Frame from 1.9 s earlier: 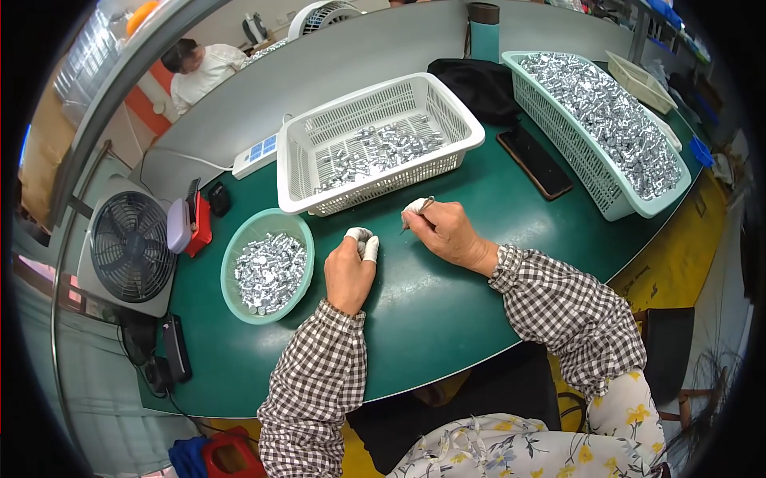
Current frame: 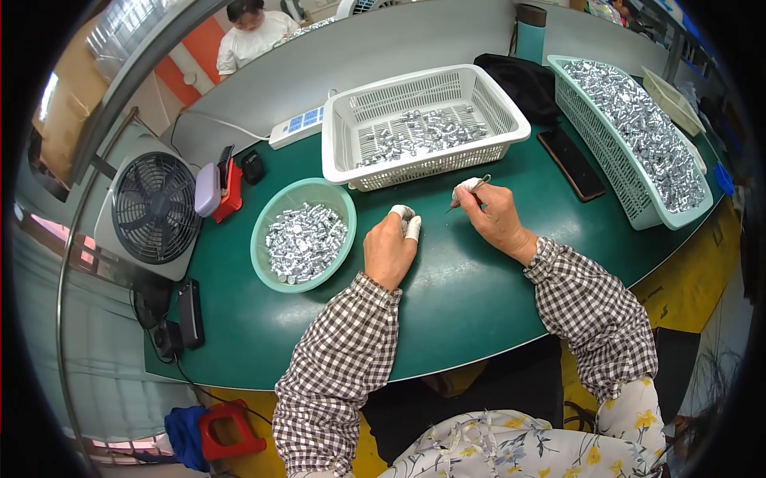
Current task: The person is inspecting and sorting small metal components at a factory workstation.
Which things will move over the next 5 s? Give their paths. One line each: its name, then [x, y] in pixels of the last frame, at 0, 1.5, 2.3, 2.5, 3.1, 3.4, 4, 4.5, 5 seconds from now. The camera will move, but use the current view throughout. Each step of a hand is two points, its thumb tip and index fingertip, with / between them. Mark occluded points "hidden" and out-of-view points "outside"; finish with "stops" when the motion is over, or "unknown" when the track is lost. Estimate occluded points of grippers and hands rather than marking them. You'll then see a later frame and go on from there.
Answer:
thin metal pick tool: [468, 194] [481, 198] [460, 239] [458, 239] [455, 240] [457, 231] [454, 225] [471, 176] [466, 172]
small silver metal component: hidden [402, 223] [415, 223] [415, 224] [423, 229] [424, 229] [423, 229] [406, 224] [425, 213]
right hand: [459, 194]/[461, 199] [461, 191]/[462, 192] [440, 243]/[440, 230] [438, 244]/[437, 230] [439, 234]/[438, 226] [440, 232]/[441, 226] [445, 220]/[442, 224] [462, 176]/[455, 191] [460, 172]/[459, 185]

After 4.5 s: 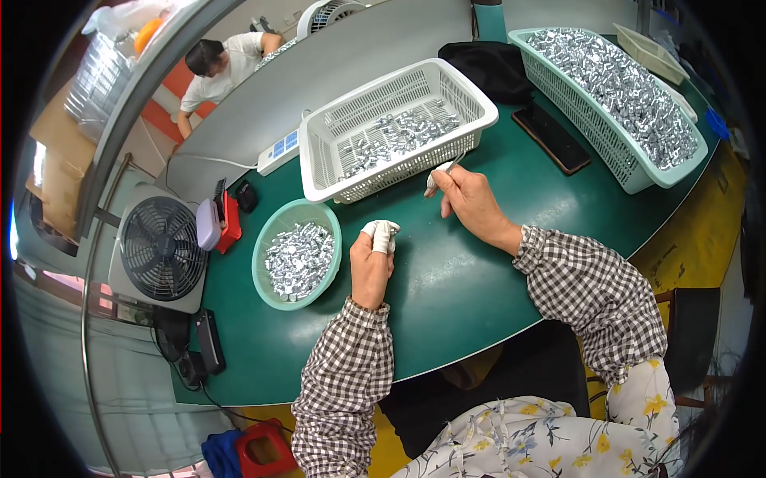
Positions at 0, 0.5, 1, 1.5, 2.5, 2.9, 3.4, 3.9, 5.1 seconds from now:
thin metal pick tool: [445, 173] [441, 170] [442, 173] [444, 173] [441, 178] [441, 175] [440, 179] [449, 174] [446, 233]
small silver metal component: [393, 229] [409, 216] [404, 204] [401, 206] [359, 156] [350, 162] [352, 164] [375, 189] [402, 223]
left hand: [386, 230]/[393, 228] [408, 210]/[399, 210] [412, 213]/[403, 208] [411, 216]/[406, 205] [362, 161]/[361, 149] [355, 168]/[356, 155] [356, 172]/[357, 159] [383, 198]/[383, 184] [406, 230]/[407, 215]
right hand: [435, 175]/[433, 190] [434, 171]/[437, 183] [433, 176]/[433, 185] [436, 175]/[434, 182] [434, 179]/[435, 187] [433, 179]/[434, 186] [432, 182]/[432, 189] [436, 181]/[436, 180] [424, 237]/[425, 230]

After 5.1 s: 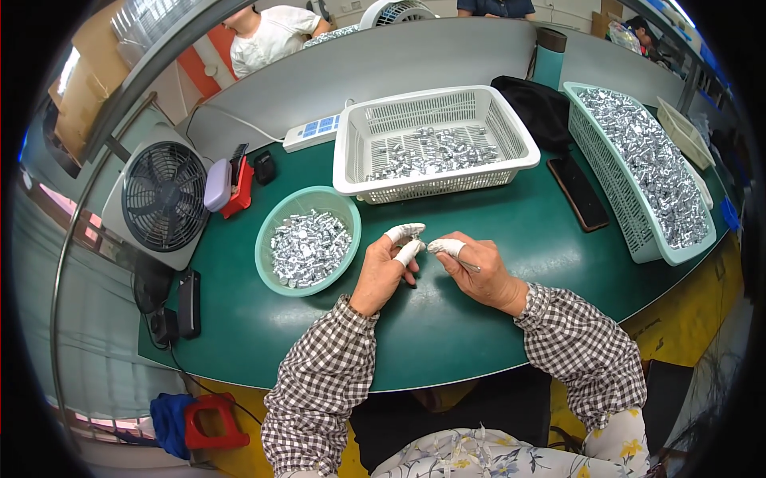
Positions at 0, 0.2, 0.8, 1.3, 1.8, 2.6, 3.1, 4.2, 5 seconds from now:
thin metal pick tool: [460, 261] [460, 259] [460, 263] [457, 265] [458, 268] [435, 249] [437, 250] [456, 254] [459, 241]
right hand: [437, 259]/[440, 252] [437, 258]/[440, 250] [440, 255]/[437, 249] [442, 253]/[439, 249] [438, 260]/[445, 264] [444, 264]/[455, 267] [441, 262]/[455, 266] [444, 249]/[439, 264] [446, 235]/[438, 253]

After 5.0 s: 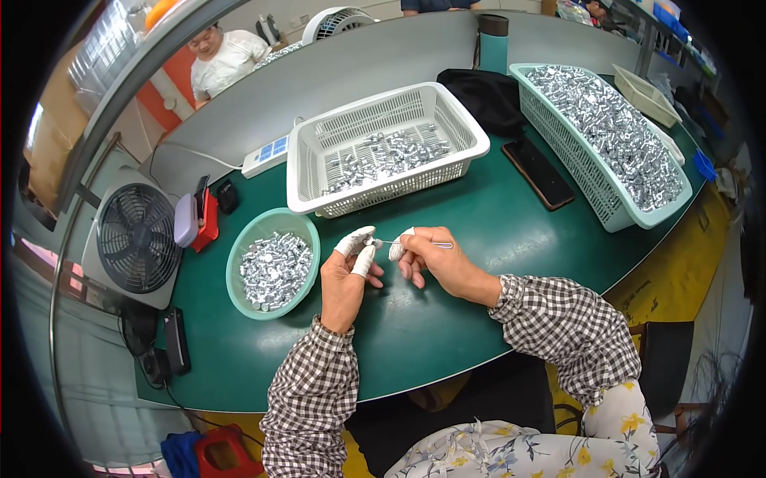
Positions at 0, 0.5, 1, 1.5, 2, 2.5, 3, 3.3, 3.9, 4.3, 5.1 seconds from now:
thin metal pick tool: [419, 244] [418, 242] [412, 246] [408, 257] [408, 262] [410, 261] [411, 267] [401, 264] [393, 260] stops
left hand: [372, 252]/[371, 231] [366, 250]/[372, 239] [361, 247]/[382, 246] [349, 242]/[372, 240] [348, 244]/[373, 245] [351, 244]/[377, 245] [365, 246]/[385, 251] [376, 249]/[393, 256] [371, 247]/[387, 245] [369, 247]/[386, 252] [361, 244]/[380, 246]
right hand: [405, 240]/[400, 259] [404, 239]/[397, 257] [401, 241]/[396, 261] [402, 259]/[399, 264] [400, 261]/[401, 268] [401, 258]/[404, 268] [400, 261]/[409, 270] [399, 264]/[412, 269] [395, 275]/[403, 269] [399, 273]/[408, 272] [398, 277]/[408, 276]

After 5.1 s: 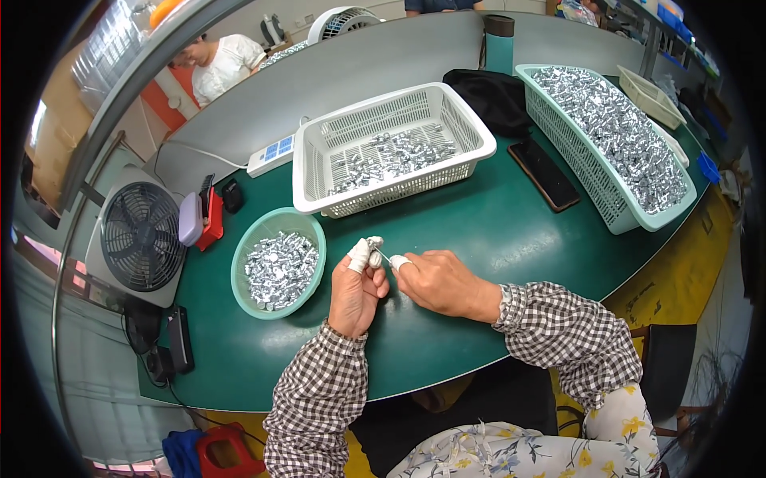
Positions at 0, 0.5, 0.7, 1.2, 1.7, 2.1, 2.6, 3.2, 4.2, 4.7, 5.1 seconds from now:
thin metal pick tool: [390, 262] [394, 252] [392, 251] [396, 247] [389, 249] [390, 258] [390, 260] [413, 264] [422, 257] [421, 265] [420, 257]
small silver metal component: [372, 244] [389, 247] [390, 246] [392, 245] [386, 245] [377, 243] [377, 246] [379, 249] [377, 249] [383, 249] [392, 253]
left hand: [363, 245]/[382, 247] [377, 245]/[395, 245] [377, 244]/[395, 243] [379, 243]/[397, 241] [374, 246]/[392, 240] [371, 244]/[389, 241] [368, 246]/[386, 247] [370, 248]/[388, 248] [361, 249]/[378, 243] [372, 250]/[385, 248] [379, 253]/[389, 252]
right hand: [400, 278]/[411, 277] [409, 279]/[420, 279] [409, 278]/[421, 279] [411, 275]/[421, 275] [403, 279]/[416, 278] [403, 278]/[418, 278] [399, 280]/[414, 277] [398, 263]/[390, 256] [408, 262]/[402, 253] stops

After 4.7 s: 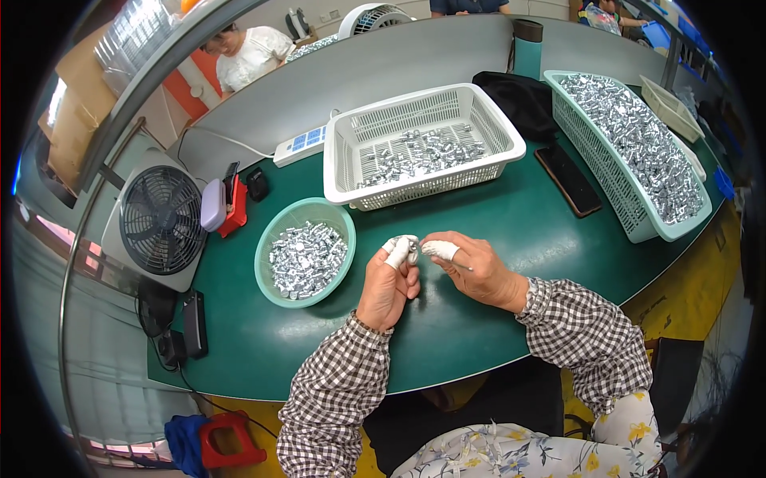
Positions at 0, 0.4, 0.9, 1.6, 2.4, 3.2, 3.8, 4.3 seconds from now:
thin metal pick tool: [450, 261] [450, 253] [448, 256] [462, 198] [461, 201] [460, 201] [457, 216] [452, 219]
small silver metal component: [412, 244] [421, 248] [420, 248] [401, 237] [406, 194] hidden hidden hidden
left hand: [401, 244]/[414, 243] [408, 247]/[418, 247] [410, 248]/[418, 247] [401, 238]/[396, 230] [408, 210]/[401, 205] [405, 183]/[392, 169] [426, 190]/[402, 180] [444, 161]/[423, 153]
right hand: [434, 255]/[430, 246] [436, 254]/[433, 249] [437, 250]/[435, 248] [454, 202]/[450, 210] [451, 206]/[450, 210] [449, 208]/[448, 213] [448, 221]/[447, 226] [444, 227]/[446, 232]

